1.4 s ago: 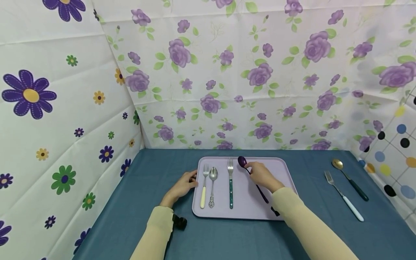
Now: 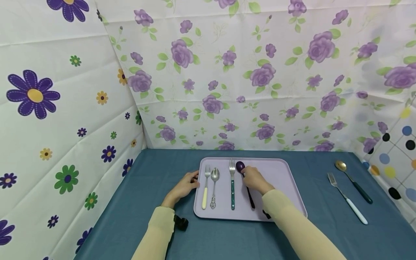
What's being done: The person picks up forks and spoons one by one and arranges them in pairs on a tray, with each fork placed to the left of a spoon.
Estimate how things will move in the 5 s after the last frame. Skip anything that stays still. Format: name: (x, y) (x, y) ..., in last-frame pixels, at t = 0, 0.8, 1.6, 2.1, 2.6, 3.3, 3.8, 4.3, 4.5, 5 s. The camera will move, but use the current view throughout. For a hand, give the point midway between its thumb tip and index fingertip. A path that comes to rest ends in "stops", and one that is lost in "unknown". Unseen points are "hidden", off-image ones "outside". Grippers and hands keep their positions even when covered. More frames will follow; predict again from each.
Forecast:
right hand: (241, 174) (239, 176) (238, 178) (238, 178) (239, 173) (250, 171) (259, 169) (270, 169) (275, 169) (289, 170)

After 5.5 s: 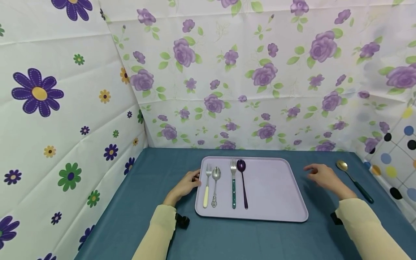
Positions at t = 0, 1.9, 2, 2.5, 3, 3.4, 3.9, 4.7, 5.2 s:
fork with light blue handle: hidden hidden hidden (348, 198) (347, 197) (346, 197) (339, 195) (323, 189) (316, 187)

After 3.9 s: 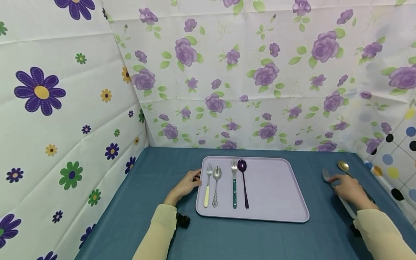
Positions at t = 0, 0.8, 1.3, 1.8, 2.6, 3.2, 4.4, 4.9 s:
fork with light blue handle: (340, 196) (324, 190) (317, 188) (308, 186) (297, 184) (287, 183) (269, 183) (266, 184)
right hand: (328, 183) (314, 180) (307, 179) (298, 177) (288, 175) (278, 175) (262, 176) (261, 176)

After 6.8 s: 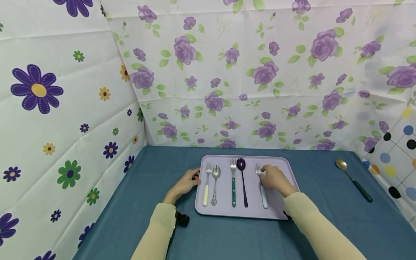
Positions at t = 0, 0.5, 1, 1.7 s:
right hand: (259, 173) (272, 162) (293, 160) (311, 158)

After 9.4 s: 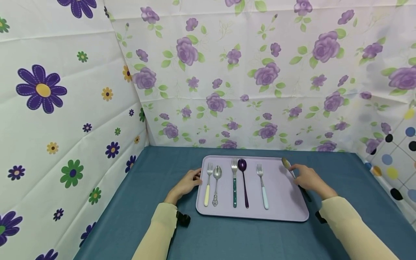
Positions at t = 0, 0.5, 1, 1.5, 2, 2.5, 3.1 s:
gold spoon with dark green handle: (297, 180) (286, 182) (280, 184) (276, 186) stops
right hand: (288, 174) (279, 176) (273, 179) (271, 181) (269, 181) (268, 185) (267, 179)

